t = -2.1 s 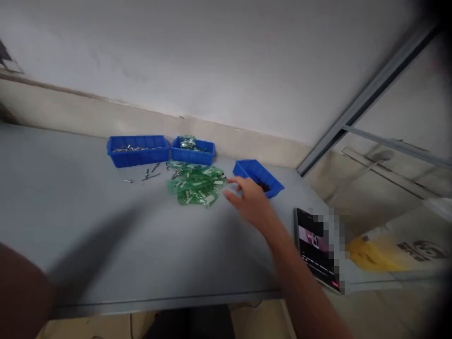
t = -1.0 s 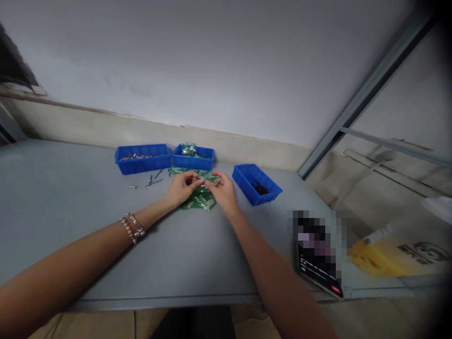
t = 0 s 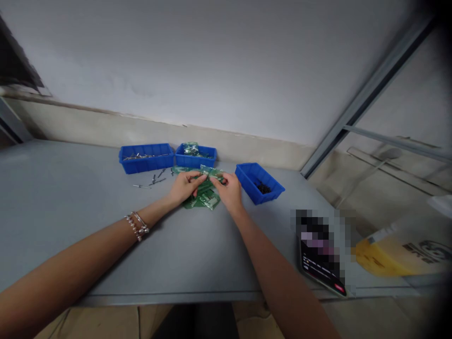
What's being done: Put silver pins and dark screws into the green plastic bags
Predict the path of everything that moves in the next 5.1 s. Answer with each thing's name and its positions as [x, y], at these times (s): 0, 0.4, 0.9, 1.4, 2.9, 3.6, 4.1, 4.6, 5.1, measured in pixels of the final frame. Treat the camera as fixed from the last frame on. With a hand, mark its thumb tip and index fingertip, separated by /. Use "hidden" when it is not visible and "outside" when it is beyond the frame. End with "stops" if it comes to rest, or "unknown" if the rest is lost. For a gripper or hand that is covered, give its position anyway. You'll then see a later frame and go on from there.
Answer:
small green plastic bag: [210, 175] [208, 177] [208, 178] [208, 177] [192, 145] stops
small green plastic bag: hidden hidden hidden hidden hidden [208, 194] [206, 192] [209, 187] [213, 176]
left hand: [208, 176]/[199, 187] [205, 178]/[205, 182] [207, 180]/[205, 170] [207, 178]/[203, 179] [195, 152]/[195, 151] [202, 189]/[203, 191] [198, 187]/[203, 190] [198, 186]/[202, 189] [208, 184]/[206, 186]
right hand: [211, 178]/[218, 185] [213, 178]/[213, 177] [212, 176]/[216, 170] [213, 177]/[215, 181] [205, 190]/[209, 185] [203, 203]/[204, 187] [200, 203]/[206, 183] [210, 195]/[211, 178] [212, 176]/[219, 166]

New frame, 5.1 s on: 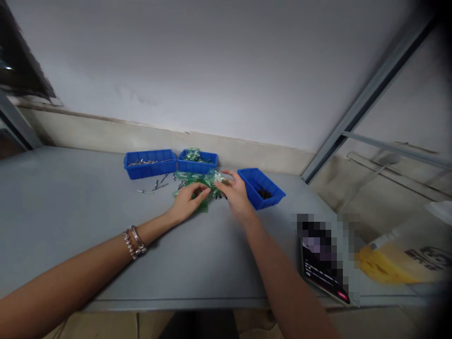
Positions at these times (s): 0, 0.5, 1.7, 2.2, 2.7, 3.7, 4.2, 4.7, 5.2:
small green plastic bag: [215, 182] [210, 182] [210, 187] [211, 188] [210, 188] [210, 187] [209, 185] [199, 150] [194, 151]
left hand: [210, 190]/[209, 191] [207, 187]/[201, 194] [203, 189]/[207, 184] [206, 184]/[206, 186] [208, 188]/[199, 198] [205, 181]/[204, 183] [207, 186]/[203, 181] [194, 152]/[190, 151] [190, 152]/[186, 149]
right hand: [215, 182]/[221, 172] [210, 185]/[212, 183] [217, 176]/[215, 179] [212, 183]/[213, 185] [210, 185]/[213, 187] [219, 182]/[215, 176] [211, 185]/[215, 188] [219, 179]/[221, 181] [219, 182]/[219, 182]

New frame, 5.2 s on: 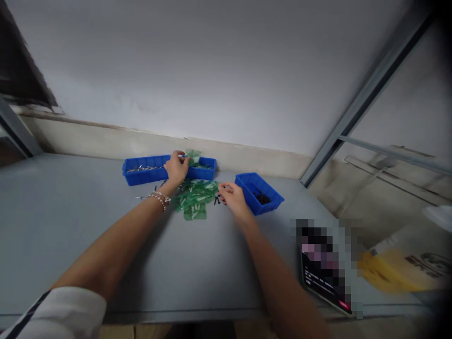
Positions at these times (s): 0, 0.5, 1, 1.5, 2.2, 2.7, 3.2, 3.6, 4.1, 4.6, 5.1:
left hand: [188, 158]/[184, 154] [199, 184]/[200, 180] [203, 204]/[200, 197] [199, 185]/[200, 187] [208, 189]/[199, 198] [209, 191]/[199, 200] [209, 193]/[201, 200] [208, 192]/[200, 200] [206, 190]/[197, 198] [200, 188]/[205, 189] [205, 189]/[201, 180]
right hand: [218, 187]/[218, 188] [203, 204]/[206, 199] [211, 200]/[209, 195] [209, 195]/[208, 190] [209, 188]/[211, 192] [211, 188]/[213, 191] [210, 188]/[211, 191] [210, 189]/[211, 191] [211, 188]/[212, 190] [215, 189]/[211, 187] [217, 182]/[215, 184]

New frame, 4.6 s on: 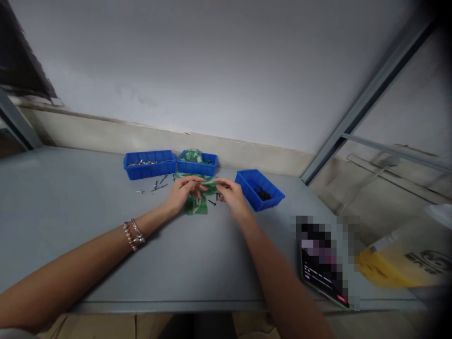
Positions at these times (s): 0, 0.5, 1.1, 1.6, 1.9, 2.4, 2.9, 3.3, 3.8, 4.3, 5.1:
right hand: [216, 184]/[212, 182] [218, 178]/[216, 179] [212, 184]/[212, 185] [218, 182]/[215, 179] [220, 172]/[213, 184] [214, 183]/[216, 181] [213, 186]/[214, 183] [219, 176]/[218, 183] [210, 183]/[209, 190] [212, 184]/[215, 188] [222, 173]/[217, 188]

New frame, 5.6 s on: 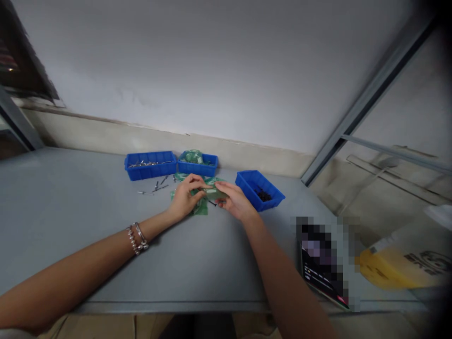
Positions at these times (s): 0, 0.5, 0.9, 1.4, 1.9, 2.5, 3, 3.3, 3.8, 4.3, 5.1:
left hand: [203, 190]/[210, 189] [204, 181]/[205, 193] [210, 189]/[206, 194] [203, 184]/[208, 184] [200, 183]/[205, 176] [210, 190]/[208, 191] [203, 185]/[205, 186] [200, 190]/[209, 188] [206, 185]/[206, 186] [209, 188]/[206, 191] [208, 188]/[207, 191]
right hand: [214, 184]/[215, 184] [216, 184]/[219, 178] [213, 187]/[217, 181] [220, 177]/[215, 185] [214, 183]/[215, 185] [211, 186]/[214, 188] [221, 177]/[217, 187] [214, 180]/[212, 189] [216, 182]/[217, 186] [212, 183]/[212, 185] [211, 188]/[213, 187]

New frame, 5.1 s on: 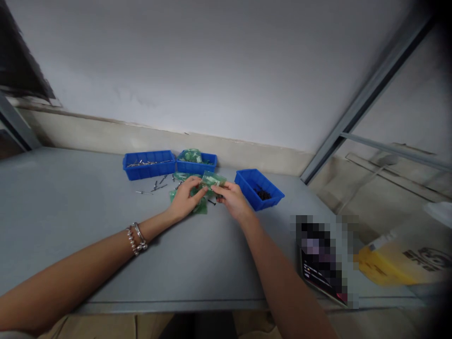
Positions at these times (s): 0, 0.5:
small green plastic bag: [212, 182] [191, 143]
left hand: [207, 188]/[206, 190] [191, 144]/[189, 149]

